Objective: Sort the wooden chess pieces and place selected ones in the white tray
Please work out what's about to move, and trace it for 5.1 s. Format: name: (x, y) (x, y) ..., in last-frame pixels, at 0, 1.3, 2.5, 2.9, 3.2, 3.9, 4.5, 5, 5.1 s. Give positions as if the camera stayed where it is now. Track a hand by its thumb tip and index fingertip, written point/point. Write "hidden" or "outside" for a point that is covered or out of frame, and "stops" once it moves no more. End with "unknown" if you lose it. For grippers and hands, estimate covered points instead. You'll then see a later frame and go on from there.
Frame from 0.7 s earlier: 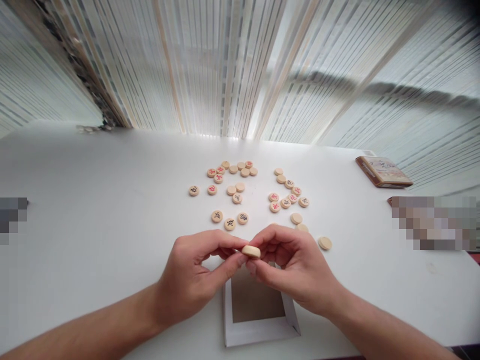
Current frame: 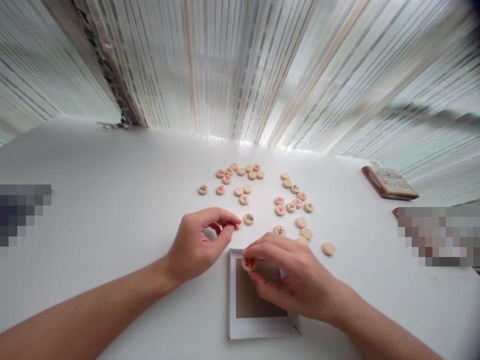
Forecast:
wooden chess piece with red 帅 character: (250, 262) (235, 257) stops
left hand: (230, 227)/(240, 227) (233, 228)/(241, 232) (222, 144)/(225, 150) (206, 190)/(211, 193) (212, 201)/(217, 210) (209, 199)/(213, 204) stops
right hand: (258, 268)/(246, 265) (252, 256)/(247, 260) (260, 244)/(254, 253) (263, 234)/(258, 242) (290, 191)/(285, 203) (315, 153)/(311, 161) (304, 160)/(300, 170) (297, 167)/(294, 178) (296, 168)/(294, 178)

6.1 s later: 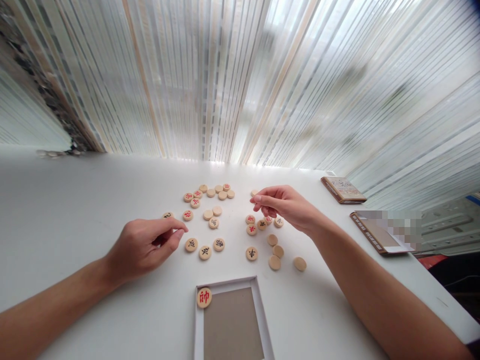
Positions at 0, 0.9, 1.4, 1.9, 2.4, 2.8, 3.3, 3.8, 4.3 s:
left hand: (177, 231)/(182, 236) (176, 231)/(183, 234) (177, 229)/(184, 231) (178, 227)/(185, 228) (194, 198)/(197, 202) (226, 199)/(227, 201) (227, 199)/(229, 198) (227, 195)/(228, 202) (215, 186)/(219, 190)
right hand: (250, 199)/(252, 207) (250, 201)/(250, 208) (257, 194)/(258, 200) (252, 196)/(254, 203) (236, 196)/(234, 192) (234, 200)/(227, 201) (236, 202)/(230, 199) (237, 200)/(235, 200) unknown

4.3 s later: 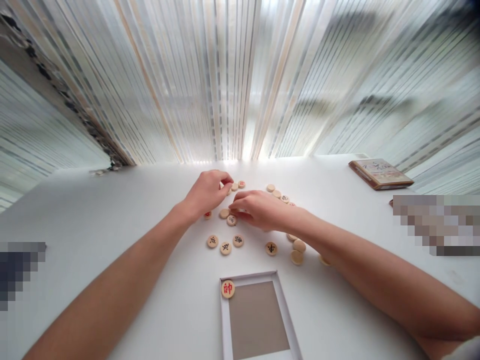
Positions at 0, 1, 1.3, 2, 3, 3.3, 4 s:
round wooden chess piece: (234, 186) (234, 186) (234, 186) (234, 186) (232, 199) stops
left hand: (230, 184)/(234, 188) (225, 215)/(226, 217) (227, 206)/(232, 212) (231, 188)/(234, 197) (225, 194)/(232, 198) (226, 193)/(228, 198) (200, 195)/(201, 198)

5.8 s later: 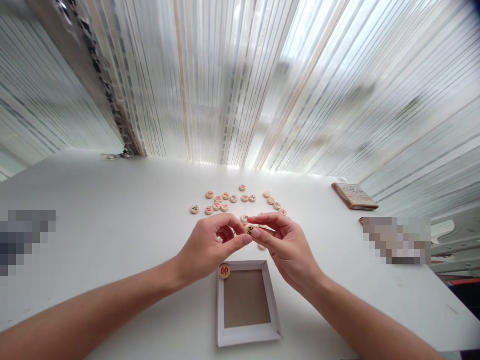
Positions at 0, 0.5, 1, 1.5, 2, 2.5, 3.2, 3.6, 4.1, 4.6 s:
left hand: (253, 236)/(245, 240) (251, 235)/(251, 236) (255, 237)/(255, 238) (251, 233)/(255, 228) (253, 233)/(257, 225) (254, 242)/(260, 227) (253, 235)/(257, 235) (255, 236)/(258, 224) (254, 242)/(263, 230) (252, 239)/(259, 227)
right hand: (251, 233)/(255, 221) (250, 235)/(250, 228) (249, 240)/(253, 233) (254, 230)/(250, 224) (254, 227)/(250, 222) (249, 246)/(252, 230) (253, 234)/(250, 229) (256, 227)/(253, 223) (248, 244)/(253, 234) (256, 229)/(249, 231)

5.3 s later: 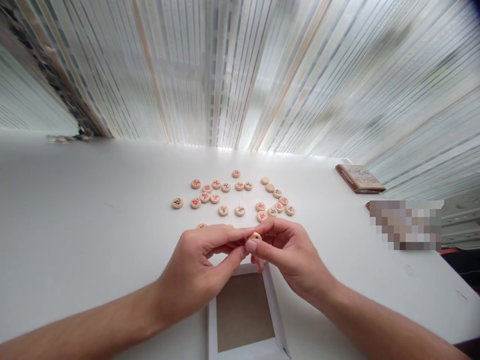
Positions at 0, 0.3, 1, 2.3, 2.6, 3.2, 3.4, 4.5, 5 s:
left hand: (249, 248)/(267, 232) (256, 255)/(261, 238) (248, 245)/(259, 233) (251, 242)/(256, 224) (251, 243)/(250, 231) (248, 243)/(247, 235) (249, 242)/(248, 233) (247, 244)/(257, 228) (253, 258)/(268, 241)
right hand: (243, 254)/(249, 241) (247, 249)/(249, 244) (245, 246)/(242, 236) (251, 241)/(249, 226) (245, 246)/(250, 229) (248, 243)/(249, 227) (249, 241)/(245, 225) (251, 242)/(243, 260) (250, 244)/(254, 270)

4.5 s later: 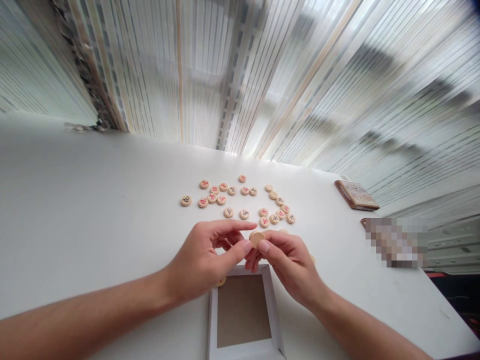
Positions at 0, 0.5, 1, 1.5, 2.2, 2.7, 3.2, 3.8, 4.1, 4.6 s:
wooden chess piece with black 将 character: (257, 239) (260, 246) (263, 249) (261, 247) (257, 238) (255, 241) (252, 246) (236, 271) (223, 275) (221, 277)
left hand: (254, 243)/(263, 230) (259, 257)/(275, 242) (260, 259)/(274, 251) (262, 257)/(272, 245) (254, 246)/(261, 233) (246, 241)/(255, 243) (238, 227)/(243, 227) (230, 228)/(238, 228) stops
right hand: (258, 241)/(249, 258) (258, 243)/(259, 268) (257, 246)/(260, 269) (260, 250)/(260, 271) (262, 237)/(258, 239) (254, 249)/(253, 235) (250, 254)/(247, 240) (236, 275)/(237, 264) (225, 282)/(222, 276) (225, 284)/(224, 276)

